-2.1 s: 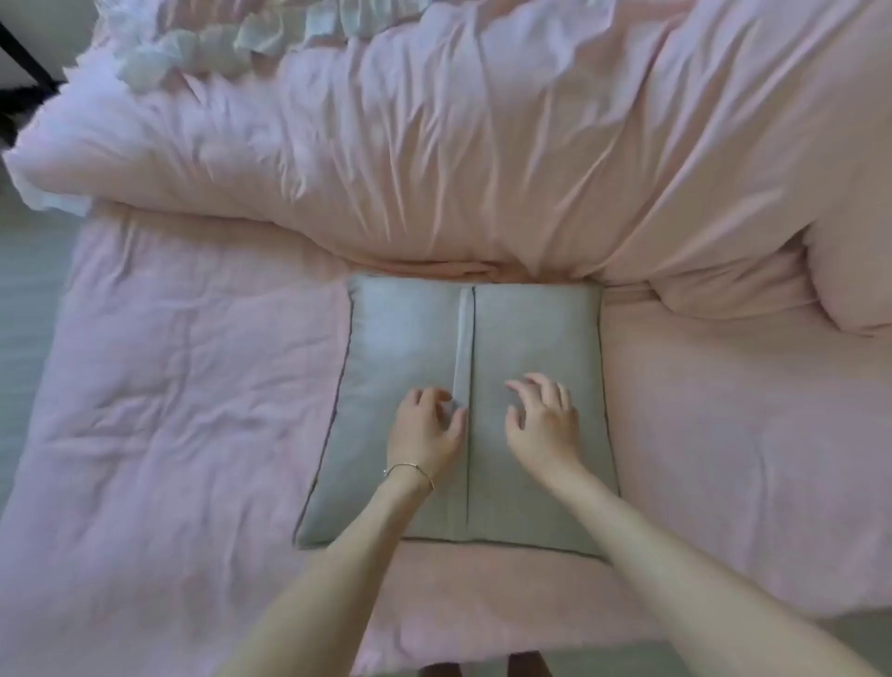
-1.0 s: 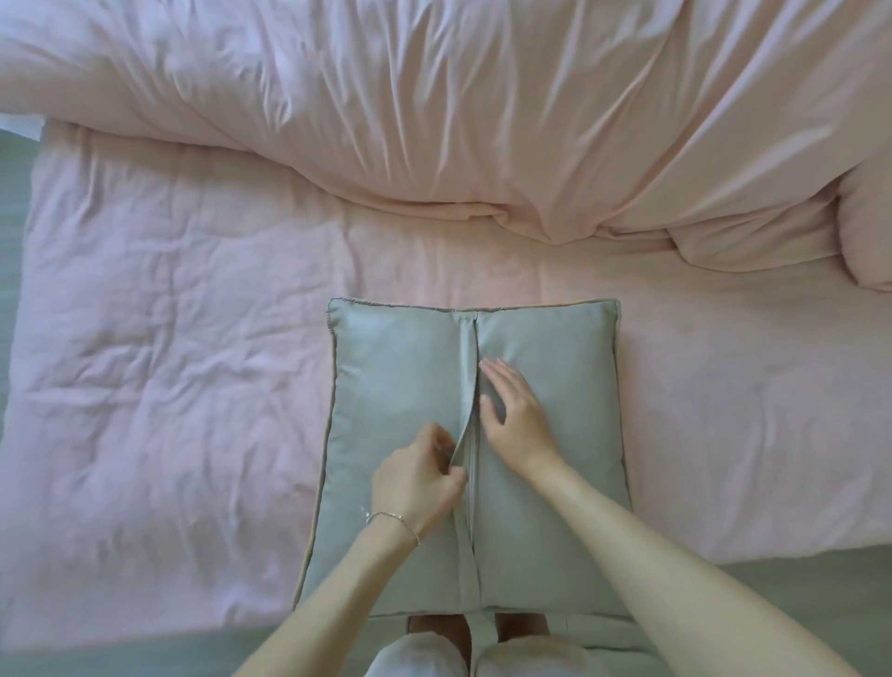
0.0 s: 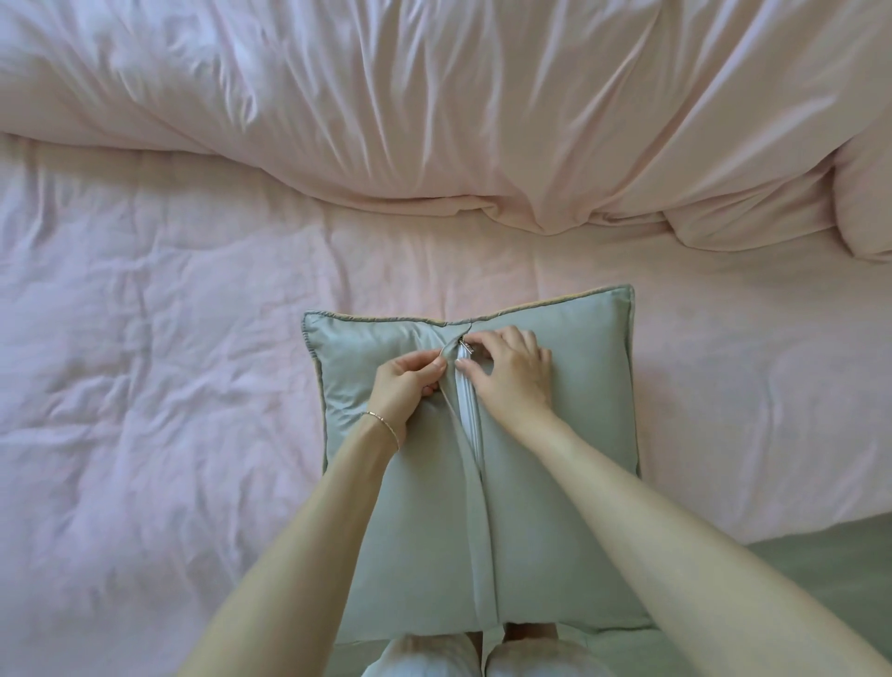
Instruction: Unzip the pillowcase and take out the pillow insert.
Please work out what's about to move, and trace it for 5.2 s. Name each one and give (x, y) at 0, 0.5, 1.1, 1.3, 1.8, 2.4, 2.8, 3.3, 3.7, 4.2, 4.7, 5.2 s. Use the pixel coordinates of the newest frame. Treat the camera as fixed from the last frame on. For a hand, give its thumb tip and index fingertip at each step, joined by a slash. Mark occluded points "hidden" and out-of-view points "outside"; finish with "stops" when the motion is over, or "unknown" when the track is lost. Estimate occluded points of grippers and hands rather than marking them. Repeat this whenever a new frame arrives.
gray and yellow zippered pillowcase: (477, 468) (475, 475) (479, 485) (467, 462) (456, 391) (455, 406) (452, 459) (456, 461) (437, 491) (406, 499) (414, 504) (394, 510)
white pillow insert: hidden hidden (475, 413) (470, 395) (451, 367) (454, 413) (457, 458) (492, 445) (474, 466) (445, 475) (440, 491) (445, 501)
left hand: (446, 362)/(453, 354) (443, 363)/(448, 358) (454, 415)/(438, 452) (418, 344)/(417, 375) (493, 393)/(461, 428) (446, 444)/(436, 475) (429, 501)/(398, 528) (424, 374)/(427, 374) (412, 398)/(422, 422) (375, 379)/(367, 406) (385, 386)/(378, 410) (367, 381)/(358, 410)
right hand: (459, 352)/(466, 334) (488, 440)/(500, 457) (503, 468)/(511, 483) (519, 480)/(528, 502) (545, 479)/(553, 491) (534, 489)/(539, 496) (471, 389)/(491, 380) (544, 421)/(545, 442) (503, 424)/(505, 395) (449, 441)/(473, 461) (432, 442)/(454, 447) (414, 433)/(442, 455)

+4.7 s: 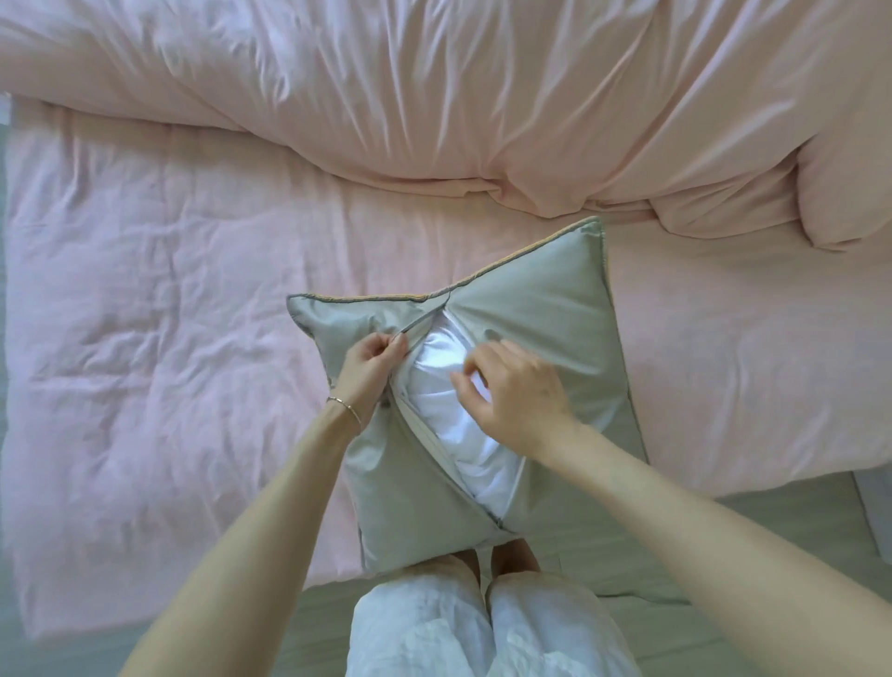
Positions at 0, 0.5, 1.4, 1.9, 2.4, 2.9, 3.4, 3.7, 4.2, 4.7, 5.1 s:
gray and yellow zippered pillowcase: (432, 433) (416, 436) (432, 447) (428, 397) (429, 397) (455, 386) (426, 308) (433, 321) (480, 301) (461, 302) (452, 326)
white pillow insert: (460, 412) (461, 426) (485, 437) (508, 397) (512, 391) (538, 391) (536, 387) (574, 396) (615, 362) (645, 374) (654, 392)
left hand: (408, 334)/(403, 353) (392, 328)/(386, 351) (417, 350)/(410, 372) (438, 296)/(430, 319) (427, 309)/(446, 304) (452, 351)/(437, 340) (391, 254)/(399, 263) (395, 265)/(402, 272) (491, 256)/(485, 276) (444, 233)/(444, 254) (459, 251)/(454, 266)
right hand: (455, 370)/(471, 378) (436, 368)/(459, 388) (430, 382)/(468, 385) (571, 400)/(605, 439) (466, 353)/(477, 309) (502, 299)/(512, 315) (599, 288)/(593, 318) (674, 327)/(670, 355) (548, 294)/(582, 292) (565, 290)/(582, 329) (681, 336)/(678, 371)

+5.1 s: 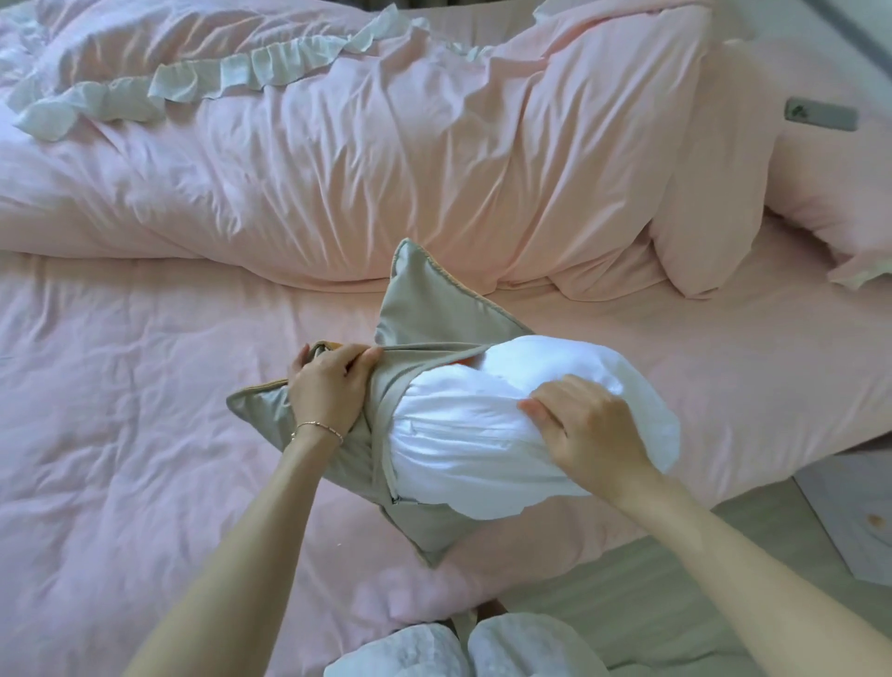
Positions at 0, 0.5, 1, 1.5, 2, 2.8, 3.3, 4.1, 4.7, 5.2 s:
gray and yellow zippered pillowcase: (376, 398) (394, 384) (383, 396) (383, 418) (399, 434) (444, 301) (473, 273) (386, 315) (403, 346) (401, 345)
white pillow insert: (523, 426) (539, 396) (550, 422) (530, 423) (561, 407) (564, 361) (551, 385) (516, 446) (569, 370) (561, 381)
left hand: (373, 339)/(374, 350) (419, 385)/(384, 343) (362, 337)/(371, 329) (391, 346)/(395, 373) (432, 310)/(450, 325) (489, 346)/(430, 290) (495, 293)/(473, 293) (368, 261)/(361, 274) (420, 291)/(404, 299) (407, 320)/(381, 341)
right hand: (526, 381)/(543, 408) (433, 386)/(457, 355) (455, 362)/(481, 394) (613, 385)/(623, 413) (454, 349)/(453, 288) (620, 256)/(622, 264) (621, 299)/(649, 266) (523, 346)/(556, 384) (469, 349)/(471, 311) (464, 317)/(488, 346)

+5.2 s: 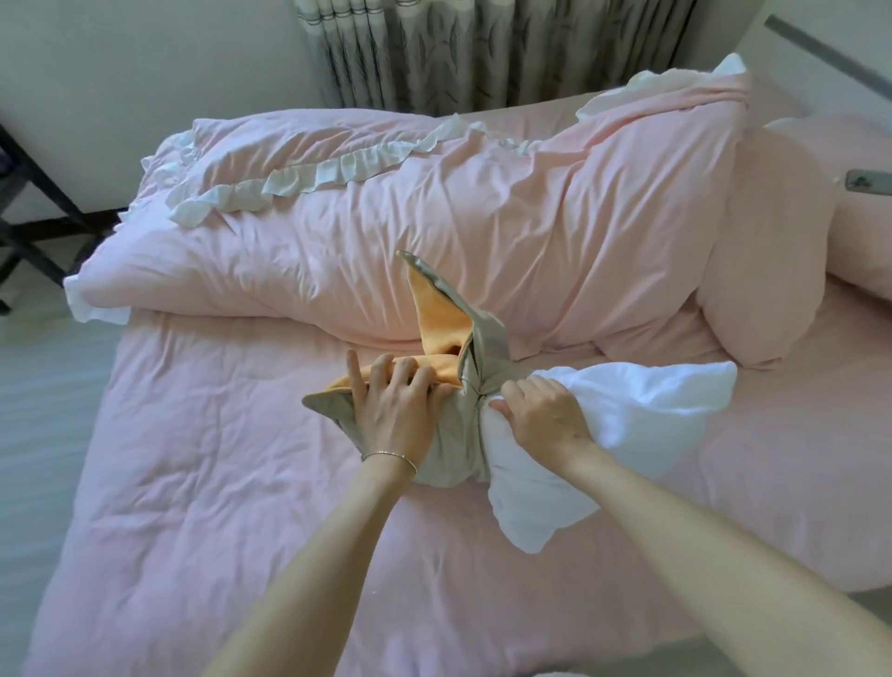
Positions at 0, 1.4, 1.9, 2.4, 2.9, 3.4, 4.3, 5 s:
gray and yellow zippered pillowcase: (439, 398) (431, 439) (443, 434) (385, 425) (370, 431) (388, 420) (392, 397) (313, 391)
white pillow insert: (585, 440) (609, 452) (620, 473) (585, 479) (522, 470) (559, 481) (537, 440) (503, 420)
left hand: (445, 376)/(423, 393) (392, 387)/(389, 414) (470, 391)/(465, 421) (348, 335)/(359, 346) (404, 365)/(410, 388) (370, 343)/(375, 353) (408, 316)/(405, 350) (221, 335)/(232, 343)
right hand: (494, 375)/(518, 402) (497, 389)/(510, 384) (517, 397)/(524, 416) (490, 377)/(507, 406) (509, 379)/(506, 343) (463, 351)/(485, 391) (451, 359)/(459, 335) (573, 293)/(583, 324)

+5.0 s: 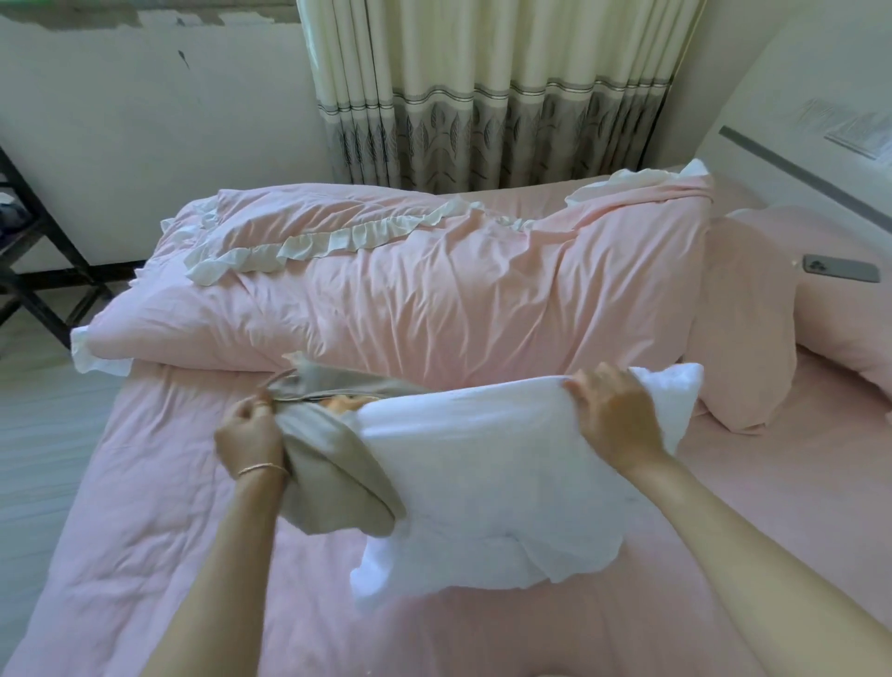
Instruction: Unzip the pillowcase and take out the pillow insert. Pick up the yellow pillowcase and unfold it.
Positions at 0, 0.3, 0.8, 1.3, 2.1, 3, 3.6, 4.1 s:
gray and yellow zippered pillowcase: (328, 447) (295, 471) (289, 398) (284, 424) stops
white pillow insert: (502, 482) (495, 481) (487, 463) (495, 418) stops
left hand: (248, 391)/(255, 398) (274, 393)/(281, 406) (280, 283)/(211, 268) (448, 446)/(446, 435) outside outside outside outside
right hand: (578, 361)/(586, 388) (556, 375)/(569, 400) (479, 397)/(490, 372) (567, 455)/(558, 445) outside outside outside outside

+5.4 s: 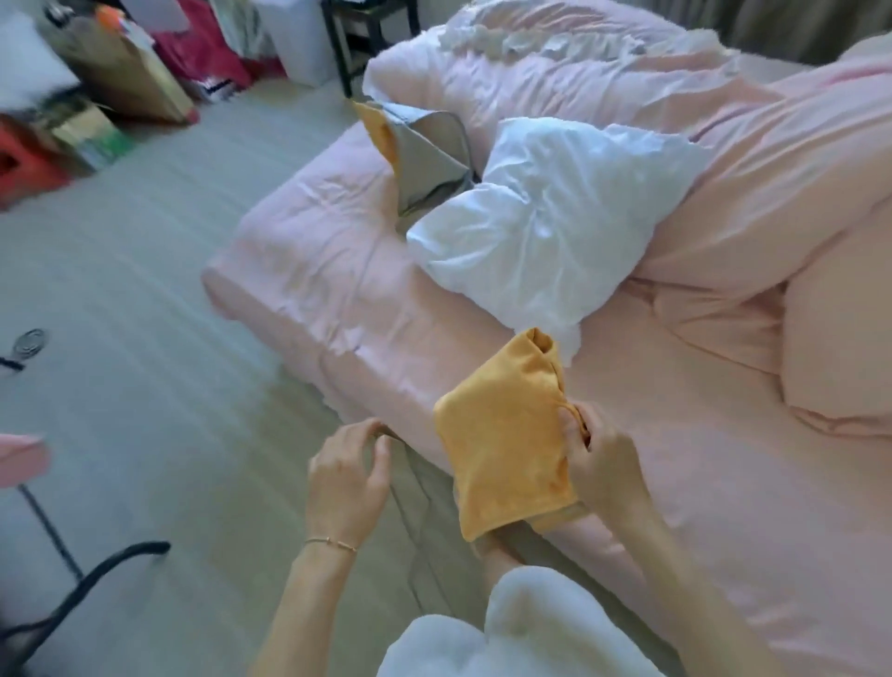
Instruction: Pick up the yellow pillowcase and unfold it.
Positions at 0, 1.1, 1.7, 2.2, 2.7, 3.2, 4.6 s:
gray and yellow zippered pillowcase: (509, 436) (343, 231) (352, 188) (418, 170) (476, 237) (484, 226) (441, 138)
left hand: (385, 436)/(385, 431) (325, 156)/(321, 173) (357, 126)/(352, 141) (419, 68)/(421, 65) (481, 186)/(478, 190) (488, 182)/(490, 182) (386, 85)/(391, 98)
right hand: (558, 405)/(550, 418) (394, 181)/(393, 201) (411, 157)/(405, 165) (518, 42)/(523, 47) (518, 198)/(519, 194) (506, 183)/(509, 184) (526, 127)/(517, 125)

